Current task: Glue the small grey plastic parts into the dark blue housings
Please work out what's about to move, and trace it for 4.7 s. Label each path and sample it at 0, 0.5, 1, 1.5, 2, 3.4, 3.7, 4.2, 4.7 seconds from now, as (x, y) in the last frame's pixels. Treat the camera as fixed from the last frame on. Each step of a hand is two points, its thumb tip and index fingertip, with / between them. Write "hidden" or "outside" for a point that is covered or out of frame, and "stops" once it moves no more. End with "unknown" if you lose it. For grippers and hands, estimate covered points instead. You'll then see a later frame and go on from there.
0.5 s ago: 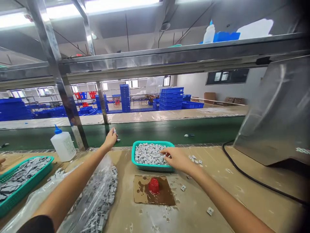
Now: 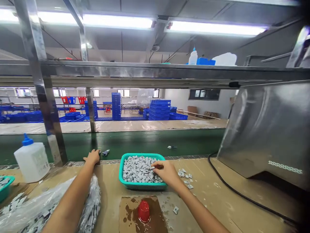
dark blue housing: (117, 160) (133, 161) (134, 183) (142, 191) (142, 193) (128, 179) (124, 178) (132, 179) (138, 177)
small grey plastic part: hidden (149, 170) (149, 188) (151, 195) (151, 198) (162, 229) (160, 218) (157, 218) (146, 175)
right hand: (157, 169)/(152, 167) (155, 170)/(149, 169) (151, 187)/(154, 187) (152, 198)/(151, 196) (160, 201)/(154, 202) (169, 227)/outside (168, 219)/(162, 224) (165, 216)/(158, 221) (152, 178)/(148, 179)

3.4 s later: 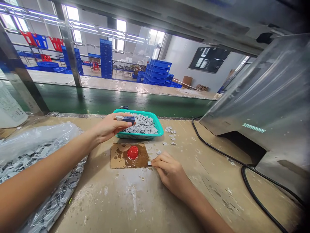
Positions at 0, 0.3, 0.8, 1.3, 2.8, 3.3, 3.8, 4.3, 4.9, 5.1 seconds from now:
dark blue housing: (127, 119) (124, 117) (132, 122) (138, 121) (128, 89) (104, 76) (63, 98) stops
dark blue housing: (124, 107) (124, 107) (124, 107) (124, 107) (124, 107) (124, 107) (110, 100) (94, 92) (125, 123) (124, 123)
small grey plastic part: (149, 163) (149, 157) (149, 156) (144, 124) hidden hidden hidden hidden hidden hidden
left hand: (131, 123)/(132, 116) (129, 119)/(130, 115) (139, 130)/(136, 124) (142, 132)/(136, 127) (130, 108)/(131, 104) (110, 93)/(109, 91) (82, 105)/(79, 103) (93, 82)/(97, 92) (141, 121)/(140, 127) (142, 125)/(138, 127)
right hand: (155, 162)/(149, 168) (156, 157)/(151, 160) (157, 155)/(149, 159) (149, 126)/(145, 127) (142, 121)/(133, 115) (156, 119)/(150, 119) (153, 125)/(148, 127) (151, 124)/(145, 126) (139, 123)/(131, 120) (139, 124)/(131, 123)

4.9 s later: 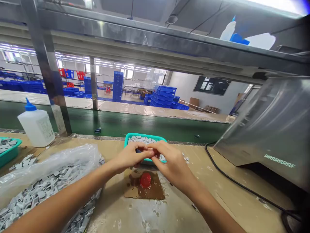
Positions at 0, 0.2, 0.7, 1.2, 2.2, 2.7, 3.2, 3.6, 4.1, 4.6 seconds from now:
dark blue housing: (139, 151) (138, 152) (143, 159) (146, 156) (148, 155) (149, 157) (150, 158) (154, 169) (153, 165) (149, 158)
small grey plastic part: hidden hidden (159, 163) (163, 193) (163, 196) (163, 192) (166, 186) (163, 166) (159, 165) hidden
left hand: (155, 151)/(154, 156) (156, 155)/(151, 156) (163, 163)/(153, 163) (149, 161)/(150, 150) (156, 160)/(156, 154) (154, 161)/(154, 154) (158, 167)/(158, 159) (160, 176)/(161, 170) (163, 174)/(161, 168) (153, 153)/(158, 155)
right hand: (153, 152)/(146, 149) (153, 154)/(146, 153) (164, 165)/(158, 167) (169, 195)/(165, 199) (169, 195)/(165, 201) (169, 193)/(165, 198) (171, 189)/(167, 190) (168, 167)/(166, 166) (164, 176)/(160, 170) (160, 163)/(152, 159)

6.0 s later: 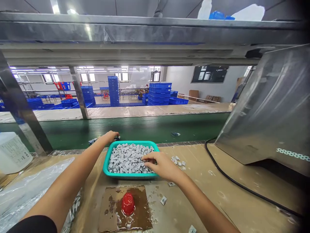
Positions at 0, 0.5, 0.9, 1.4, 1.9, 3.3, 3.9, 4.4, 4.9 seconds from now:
dark blue housing: (117, 137) (17, 146) outside (76, 183) (45, 215) (56, 214) (79, 216) (46, 207) hidden
small grey plastic part: hidden hidden (133, 155) (114, 180) (137, 201) (144, 211) (132, 182) hidden hidden
left hand: (120, 139)/(120, 137) (93, 136)/(91, 134) (105, 143)/(103, 139) (118, 174)/(116, 178) (115, 179)/(112, 166) (121, 179)/(123, 170) (127, 197)/(121, 186) (120, 171)/(122, 171) unknown
right hand: (147, 163)/(142, 162) (149, 160)/(143, 160) (131, 158)/(133, 153) (117, 181)/(113, 181) (142, 204)/(138, 205) (150, 209)/(144, 216) (136, 189)/(135, 184) (127, 186)/(116, 175) (150, 156)/(141, 155)

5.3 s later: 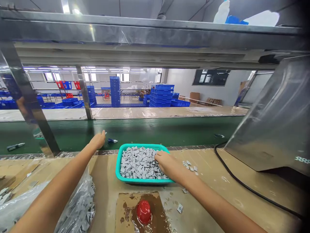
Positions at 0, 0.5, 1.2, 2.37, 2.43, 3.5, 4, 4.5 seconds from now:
dark blue housing: (112, 140) (109, 134) (111, 188) (131, 206) (129, 205) (130, 175) (108, 177) (83, 179)
white glue bottle with blue nozzle: (5, 184) (5, 184) (5, 184) (5, 184) (5, 184) (5, 184) (5, 184) (3, 161)
small grey plastic part: hidden (179, 177) (159, 221) (163, 217) (160, 222) hidden hidden hidden
left hand: (108, 138)/(108, 133) (111, 127)/(116, 134) (126, 160)/(128, 152) (146, 187)/(139, 174) (146, 186)/(139, 175) (129, 154)/(134, 152) (114, 137)/(114, 133) (28, 151)/outside
right hand: (163, 161)/(159, 166) (182, 179)/(175, 179) (166, 220)/(161, 227) (171, 221)/(165, 225) (171, 222)/(165, 226) (147, 186)/(139, 163) (192, 183)/(190, 163) unknown

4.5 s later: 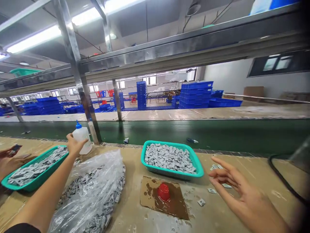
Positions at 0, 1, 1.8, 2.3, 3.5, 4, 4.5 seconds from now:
dark blue housing: (192, 140) (192, 140) (192, 140) (192, 140) (192, 140) (192, 140) (143, 127)
white glue bottle with blue nozzle: (82, 139) (143, 161) outside outside (87, 135) (89, 140) (89, 140)
left hand: (89, 137)/(74, 131) (139, 171)/(140, 146) outside/(143, 222) outside/(147, 229) (92, 135)/(82, 128) (115, 137)/(118, 127) (141, 134)/(142, 133)

